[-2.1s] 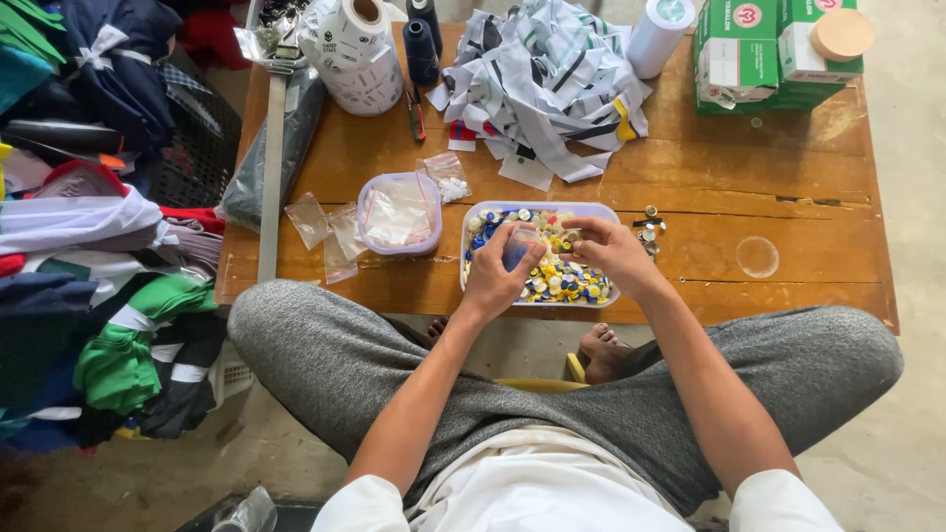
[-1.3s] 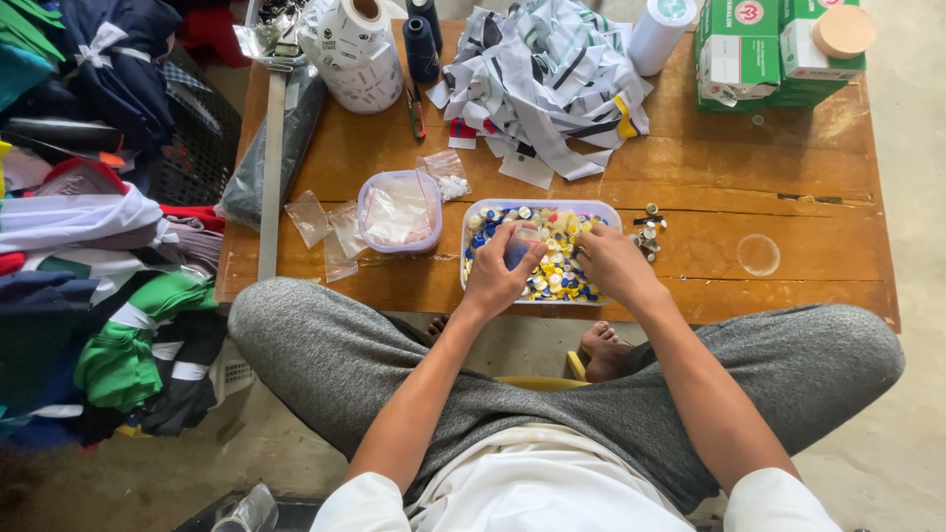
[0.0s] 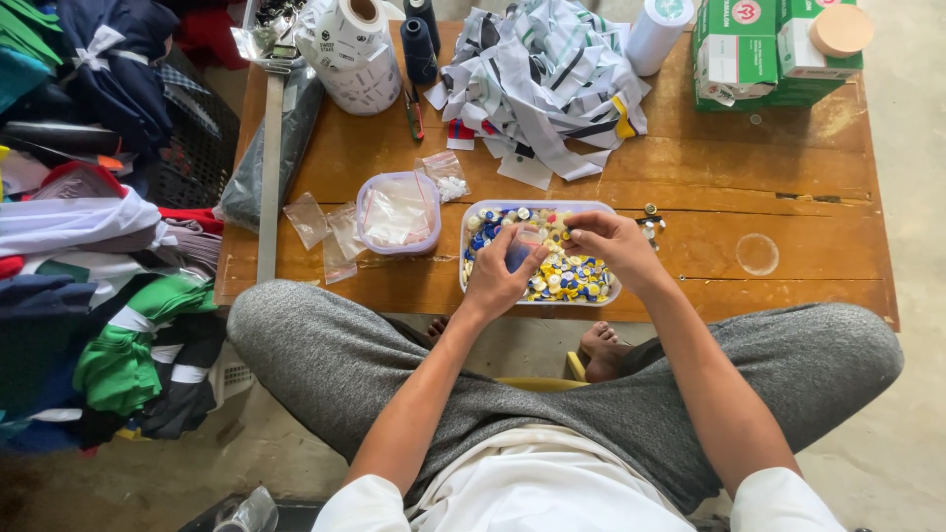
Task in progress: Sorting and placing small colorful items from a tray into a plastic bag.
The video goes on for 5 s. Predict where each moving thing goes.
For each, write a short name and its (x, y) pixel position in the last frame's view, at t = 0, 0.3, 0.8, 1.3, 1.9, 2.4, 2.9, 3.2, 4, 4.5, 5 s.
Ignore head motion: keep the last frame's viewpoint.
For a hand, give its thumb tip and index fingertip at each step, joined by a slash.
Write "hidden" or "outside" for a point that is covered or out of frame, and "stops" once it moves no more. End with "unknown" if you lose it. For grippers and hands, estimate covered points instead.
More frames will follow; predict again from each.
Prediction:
small clear plastic bag of blue buttons: (520, 250) (522, 250) (521, 252) (523, 249) (522, 248) (523, 250) (528, 255) (539, 262) (531, 253) stops
left hand: (552, 249)/(539, 231) (553, 248)/(540, 232) (554, 250)/(541, 234) (554, 250)/(541, 233) (552, 249)/(539, 232) (552, 248)/(540, 232) (553, 257)/(549, 240) (562, 268)/(551, 253) (554, 253)/(549, 246) stops
right hand: (574, 239)/(566, 221) (568, 242)/(563, 228) (582, 239)/(571, 223) (563, 269)/(559, 252) (580, 241)/(569, 216) (581, 238)/(570, 216) (566, 240)/(560, 231) (557, 249)/(558, 236) (558, 273)/(557, 254) (561, 274)/(563, 261) (562, 268)/(565, 262)

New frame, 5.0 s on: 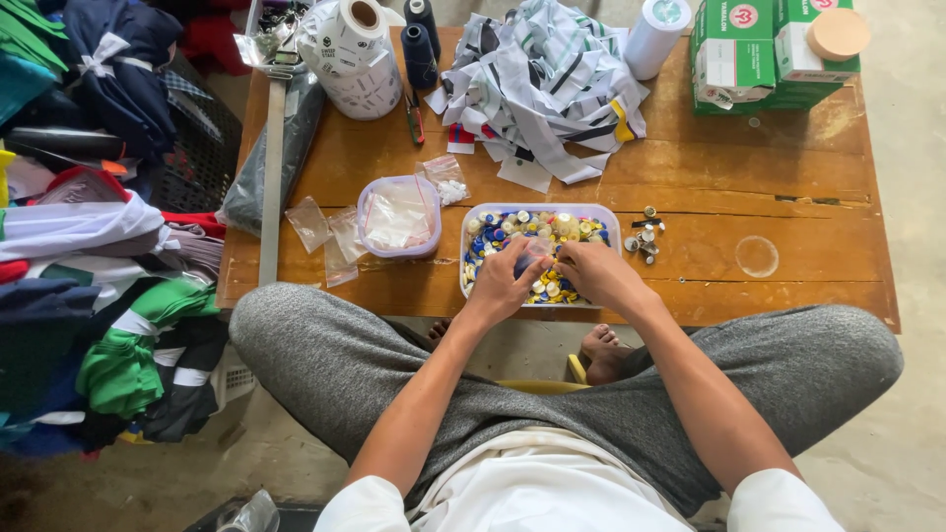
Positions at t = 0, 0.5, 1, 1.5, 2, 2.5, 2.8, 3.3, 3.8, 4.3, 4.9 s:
left hand: (548, 260)/(541, 251) (555, 270)/(546, 246) (558, 279)/(555, 250) (556, 272)/(546, 245) (555, 262)/(543, 245) (548, 260)/(540, 244) (554, 259)/(540, 246) (551, 249)/(540, 249) (549, 249)/(549, 243) (558, 264)/(547, 260) (563, 274)/(549, 240)
right hand: (562, 270)/(565, 265) (563, 268)/(568, 259) (561, 267)/(565, 257) (566, 246)/(562, 244) (567, 245)/(564, 232) (574, 235)/(566, 229) (589, 223)/(571, 217) (568, 249)/(559, 241) (570, 256)/(564, 247) (556, 250)/(554, 238) (560, 280)/(564, 263)

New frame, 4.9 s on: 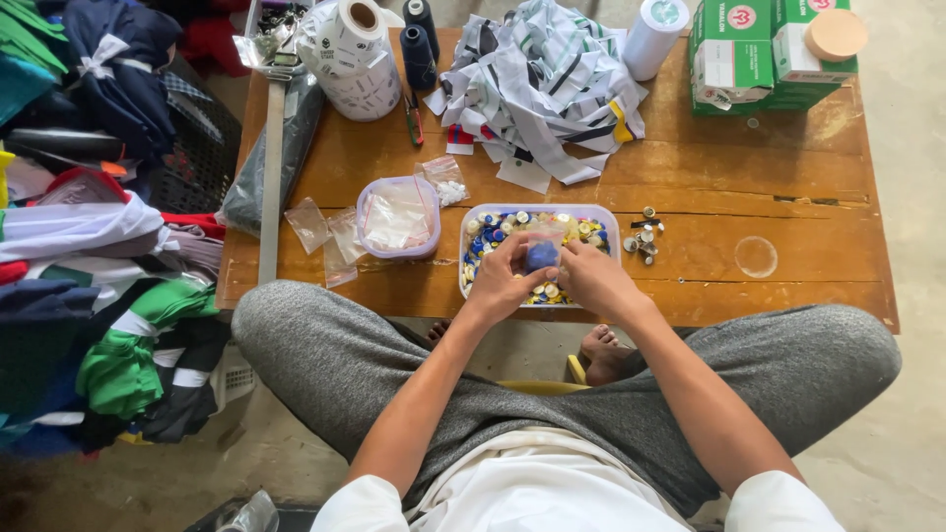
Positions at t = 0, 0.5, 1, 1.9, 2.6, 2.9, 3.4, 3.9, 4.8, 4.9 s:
small clear plastic bag of blue buttons: (541, 251) (532, 245) (521, 251) (518, 248) (520, 249) (522, 252) (537, 263) (528, 252) stops
left hand: (562, 274)/(548, 240) (551, 260)/(539, 242) (552, 254)/(535, 249) (533, 240)/(531, 232) (537, 242)/(531, 247) (544, 247)/(538, 240) (557, 266)/(551, 251) (554, 258)/(536, 240) stops
right hand: (559, 280)/(563, 263) (569, 261)/(561, 250) (568, 257)/(562, 242) (575, 235)/(567, 220) (568, 261)/(569, 252) (562, 260)/(570, 251) (555, 252)/(550, 239) (557, 271)/(557, 251) (567, 267)/(566, 251) (568, 265)/(566, 251)

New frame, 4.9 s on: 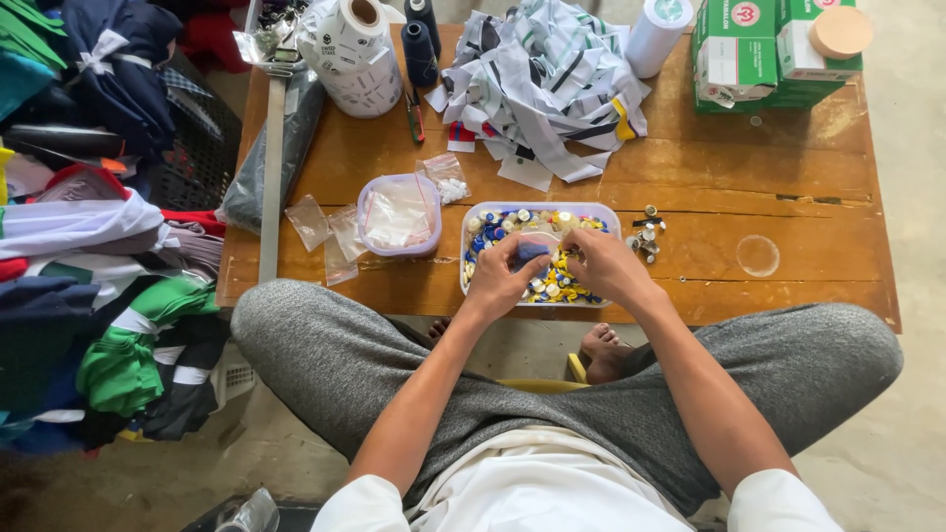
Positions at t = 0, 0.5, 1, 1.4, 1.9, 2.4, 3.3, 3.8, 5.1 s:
left hand: (554, 258)/(544, 248) (551, 252)/(542, 248) (547, 248)/(529, 234) (553, 253)/(534, 242) (558, 257)/(540, 238) (563, 271)/(551, 255) (554, 262)/(550, 252) (554, 262)/(552, 251) (560, 261)/(540, 244)
right hand: (570, 263)/(568, 250) (569, 263)/(566, 247) (587, 235)/(573, 217) (575, 239)/(569, 226) (570, 249)/(562, 240) (556, 248)/(551, 236) (568, 268)/(572, 256) (573, 265)/(571, 256) (567, 239)/(564, 229)

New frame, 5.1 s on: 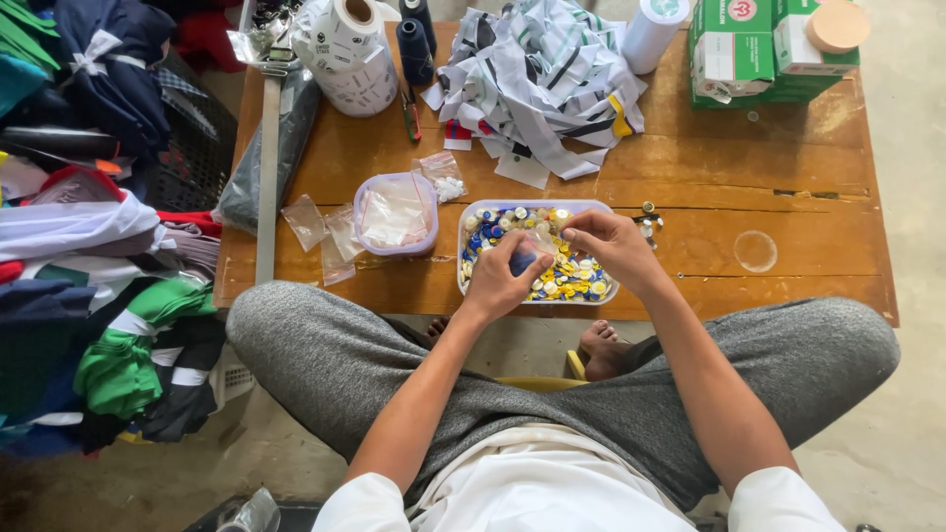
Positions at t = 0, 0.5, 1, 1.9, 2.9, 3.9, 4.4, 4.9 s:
small clear plastic bag of blue buttons: (526, 256) (532, 256) (538, 249) (530, 244) (528, 254) (524, 253) (516, 242) (505, 240)
left hand: (558, 259)/(538, 243) (555, 261)/(544, 247) (559, 266)/(545, 250) (549, 261)/(536, 242) (555, 263)/(538, 257) (554, 256)/(542, 244) (542, 249)/(521, 248) (529, 238)/(514, 239)
right hand: (565, 237)/(562, 227) (561, 233)/(557, 223) (556, 273)/(566, 261) (564, 271)/(563, 258) (566, 270)/(566, 261) (567, 264)/(564, 255) (572, 236)/(566, 221) (583, 234)/(570, 219)

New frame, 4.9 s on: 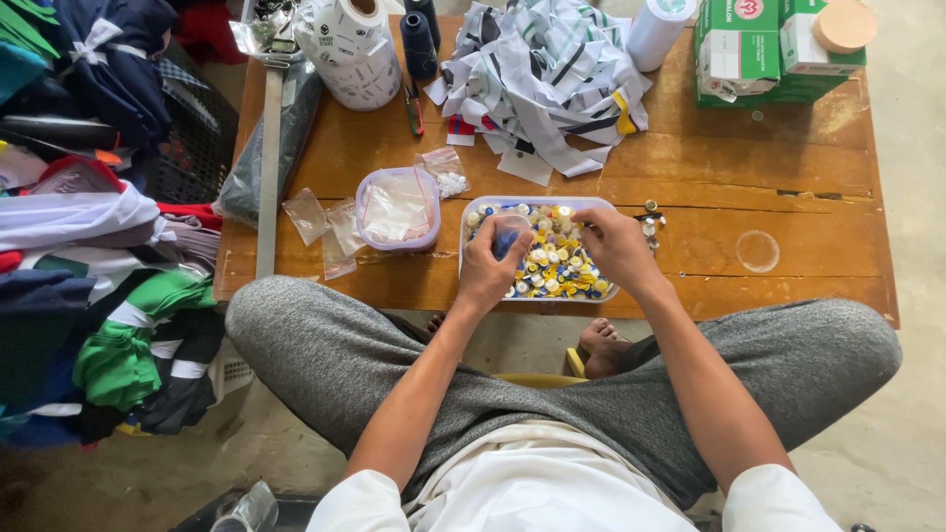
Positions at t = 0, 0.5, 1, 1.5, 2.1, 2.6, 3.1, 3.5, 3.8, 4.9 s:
small clear plastic bag of blue buttons: (507, 236) (505, 236) (522, 246) (538, 260) (532, 246) (530, 240) (520, 242) stops
left hand: (531, 235)/(516, 235) (525, 227)/(517, 230) (557, 249)/(540, 236) (560, 268)/(550, 256) (556, 252)/(545, 238) (551, 253)/(535, 245) (549, 244)/(531, 240) (538, 236)/(534, 247) stops
right hand: (585, 232)/(572, 216) (564, 272)/(563, 263) (567, 245)/(563, 237) (560, 247)/(553, 237) (549, 276)/(550, 262) (575, 249)/(567, 237) (578, 241)/(568, 226) (582, 232)/(571, 220) (580, 236)/(569, 224) (573, 255)/(558, 227)

